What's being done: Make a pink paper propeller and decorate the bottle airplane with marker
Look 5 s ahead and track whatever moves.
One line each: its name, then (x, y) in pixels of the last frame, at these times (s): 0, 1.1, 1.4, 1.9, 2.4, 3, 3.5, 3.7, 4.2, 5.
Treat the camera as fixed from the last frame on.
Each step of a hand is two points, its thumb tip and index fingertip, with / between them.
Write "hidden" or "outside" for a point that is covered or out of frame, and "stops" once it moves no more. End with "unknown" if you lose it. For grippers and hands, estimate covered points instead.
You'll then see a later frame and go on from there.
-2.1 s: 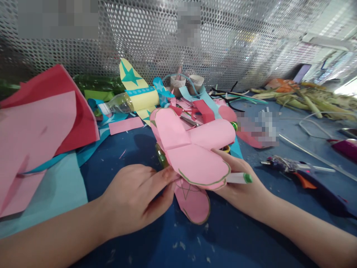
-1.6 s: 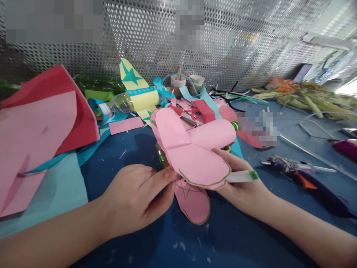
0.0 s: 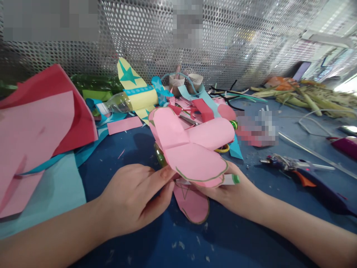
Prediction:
white marker with green end: (225, 180) (226, 179) (227, 178) (227, 177) (228, 176) (228, 175) (227, 176) (227, 176) (227, 176) (230, 174)
right hand: (191, 182)/(191, 178) (192, 179)/(195, 179) (193, 179)/(198, 180) (193, 179)/(201, 181) (193, 177)/(203, 182) (193, 178)/(206, 181) (193, 178)/(205, 181) (192, 179)/(206, 182) (190, 181)/(200, 181) (192, 177)/(205, 182)

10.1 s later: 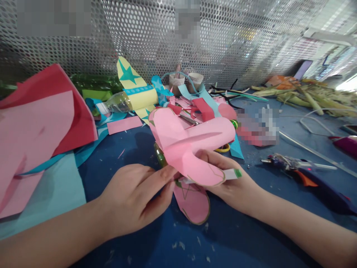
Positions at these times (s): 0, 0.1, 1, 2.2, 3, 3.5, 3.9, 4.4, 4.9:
white marker with green end: (226, 175) (225, 174) (232, 173) (230, 174) (233, 163) (240, 162) (229, 169) (228, 169) (226, 170)
left hand: (170, 181)/(178, 175) (170, 181)/(179, 174) (169, 182)/(173, 181) (168, 182)/(176, 178) (164, 182)/(173, 176) (167, 185)/(175, 175) (167, 184)/(175, 178) stops
right hand: (192, 176)/(203, 180) (193, 175)/(203, 179) (193, 175)/(204, 180) (195, 177)/(210, 181) (203, 159)/(219, 169) (207, 156)/(221, 167) (200, 166)/(212, 171) (199, 167)/(212, 173) (197, 169)/(212, 172)

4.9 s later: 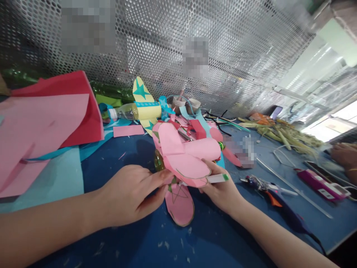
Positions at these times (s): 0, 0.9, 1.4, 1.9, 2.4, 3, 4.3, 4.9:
left hand: (165, 184)/(172, 180) (168, 187)/(175, 176) (166, 186)/(175, 177) (165, 184)/(174, 180) (164, 185)/(172, 178) (164, 184)/(173, 177) (166, 184)/(180, 167) (165, 184)/(177, 171)

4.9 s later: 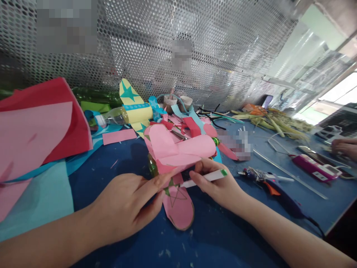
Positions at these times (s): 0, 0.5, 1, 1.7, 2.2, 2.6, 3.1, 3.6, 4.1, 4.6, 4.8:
white marker with green end: (204, 179) (203, 179) (202, 180) (202, 180) (203, 178) (203, 178) (201, 179) (198, 179) stops
right hand: (190, 174)/(200, 180) (189, 175)/(199, 182) (189, 175)/(198, 183) (188, 174)/(198, 182) (189, 174)/(198, 181) (189, 174)/(198, 181) (188, 174)/(195, 181) (187, 170)/(196, 179) (182, 176)/(191, 183) stops

